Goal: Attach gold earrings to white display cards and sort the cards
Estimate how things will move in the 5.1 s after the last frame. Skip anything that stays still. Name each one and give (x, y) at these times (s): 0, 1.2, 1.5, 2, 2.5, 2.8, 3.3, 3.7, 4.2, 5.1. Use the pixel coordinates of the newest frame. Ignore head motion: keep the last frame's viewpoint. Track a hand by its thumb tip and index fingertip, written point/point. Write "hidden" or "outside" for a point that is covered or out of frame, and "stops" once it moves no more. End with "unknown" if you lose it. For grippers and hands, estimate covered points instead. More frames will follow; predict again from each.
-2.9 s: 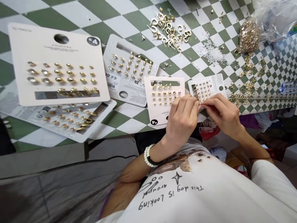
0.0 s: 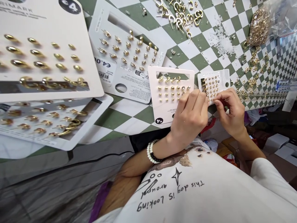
left hand: (208, 100)/(206, 102) (208, 100)/(205, 102) (208, 99)/(206, 102) (209, 100)/(205, 102) (206, 101)/(208, 103) (206, 100)/(209, 103) (201, 101)/(206, 104) (204, 100)/(207, 104) stops
right hand: (216, 100)/(214, 102) (213, 100)/(212, 102) (218, 99)/(216, 101) (214, 100)/(211, 101) (241, 71)/(240, 74) (235, 67)/(233, 67) (227, 64)/(227, 64) (228, 80)/(228, 83) (212, 99)/(211, 100) (211, 100)/(210, 100)

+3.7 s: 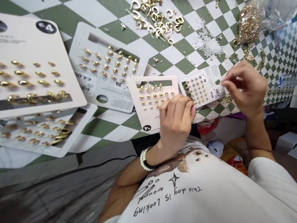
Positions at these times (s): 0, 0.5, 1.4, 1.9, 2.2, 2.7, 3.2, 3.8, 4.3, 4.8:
white earring card with printed back: (202, 87) (201, 85) (201, 84) (201, 82) (201, 82) (200, 83) (199, 84) (199, 84) (225, 87) (240, 88)
clear Ganten water bottle: (288, 80) (288, 80) (288, 80) (288, 80) (288, 80) (288, 80) (288, 80) (288, 80) outside outside
left hand: (193, 104)/(197, 108) (194, 104)/(196, 106) (194, 104)/(195, 105) (194, 104)/(194, 106) (193, 105)/(194, 106) (195, 105)/(196, 105) (194, 105)/(195, 106) (195, 104)/(196, 105) (208, 106)/(209, 89) (200, 99)/(209, 65)
right hand: (216, 82)/(218, 84) (202, 102)/(200, 104) (201, 103)/(199, 104) (200, 104)/(198, 104) (198, 104)/(197, 104) (201, 104)/(199, 104) (200, 105)/(198, 104) (195, 105)/(196, 104) outside outside

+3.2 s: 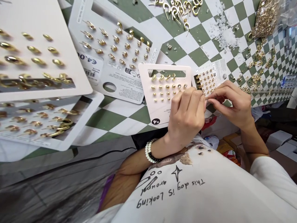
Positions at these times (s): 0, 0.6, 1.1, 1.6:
white earring card with printed back: (211, 77) (211, 77) (247, 82) (264, 85)
clear Ganten water bottle: (291, 81) (291, 81) outside outside
left hand: (205, 99)/(205, 100) (206, 99)/(207, 100) (219, 101)/(223, 84) (208, 94)/(227, 58)
right hand: (210, 100)/(208, 99) (206, 99)/(205, 99) outside outside

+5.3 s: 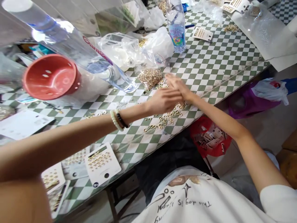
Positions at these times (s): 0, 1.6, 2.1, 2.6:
white card of gold earrings: hidden hidden (257, 83) (200, 43)

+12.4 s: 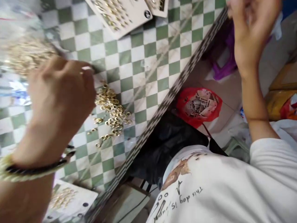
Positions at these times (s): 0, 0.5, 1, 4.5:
bunch of earring cards: hidden hidden (209, 106) (240, 30)

